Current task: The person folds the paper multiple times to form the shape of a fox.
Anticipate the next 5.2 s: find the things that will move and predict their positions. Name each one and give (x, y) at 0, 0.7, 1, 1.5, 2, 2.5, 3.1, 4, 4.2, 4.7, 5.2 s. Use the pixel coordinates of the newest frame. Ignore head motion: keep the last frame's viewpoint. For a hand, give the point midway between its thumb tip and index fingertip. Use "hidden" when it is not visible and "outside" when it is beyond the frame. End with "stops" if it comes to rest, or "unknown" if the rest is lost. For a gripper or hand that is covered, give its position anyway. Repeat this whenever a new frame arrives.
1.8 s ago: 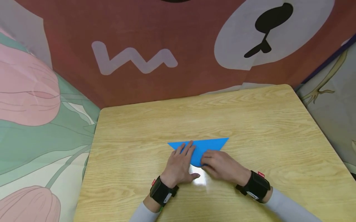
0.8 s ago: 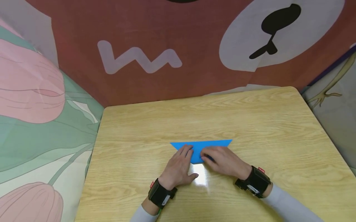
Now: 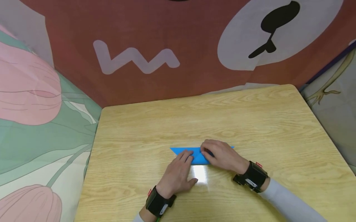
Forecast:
right hand: (204, 155) (201, 152) (201, 151) (201, 165) (206, 183) (204, 180) (207, 171) (204, 169) (204, 165) (202, 156) (202, 153)

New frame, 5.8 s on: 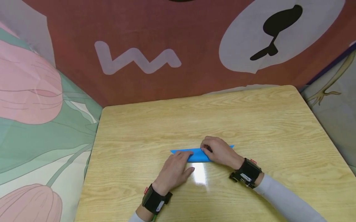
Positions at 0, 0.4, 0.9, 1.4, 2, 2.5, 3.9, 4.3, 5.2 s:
left hand: (195, 161) (207, 167) stops

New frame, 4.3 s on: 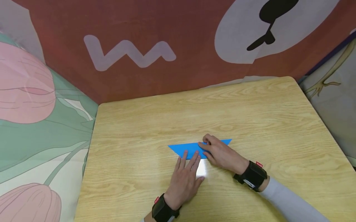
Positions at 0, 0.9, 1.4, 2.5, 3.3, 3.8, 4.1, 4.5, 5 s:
left hand: (204, 167) (204, 167) (204, 167) (203, 169) (202, 169) (199, 169) (197, 169) (189, 169) (192, 165)

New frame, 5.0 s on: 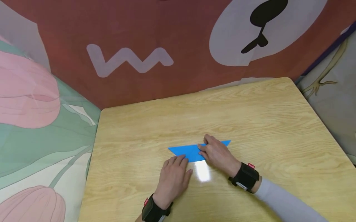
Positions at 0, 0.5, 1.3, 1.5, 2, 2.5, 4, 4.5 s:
left hand: (192, 166) (202, 159) (201, 160) stops
right hand: (200, 149) (201, 150) (201, 159) (201, 161) (202, 161) (204, 161) (206, 161) (207, 161)

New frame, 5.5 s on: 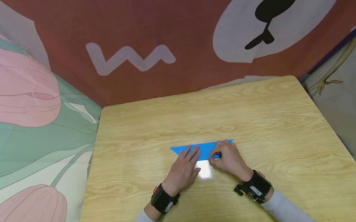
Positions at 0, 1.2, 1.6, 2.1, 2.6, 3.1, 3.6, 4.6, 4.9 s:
right hand: (212, 160) (215, 160) (215, 160) (216, 160) (217, 159) (217, 159) (218, 159) (222, 158) (223, 158)

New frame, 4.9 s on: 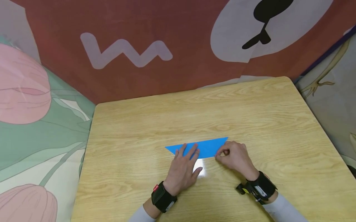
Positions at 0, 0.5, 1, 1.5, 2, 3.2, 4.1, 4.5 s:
right hand: (218, 157) (230, 152) (225, 140) (218, 141) (217, 143) (212, 152) (205, 156) (202, 159)

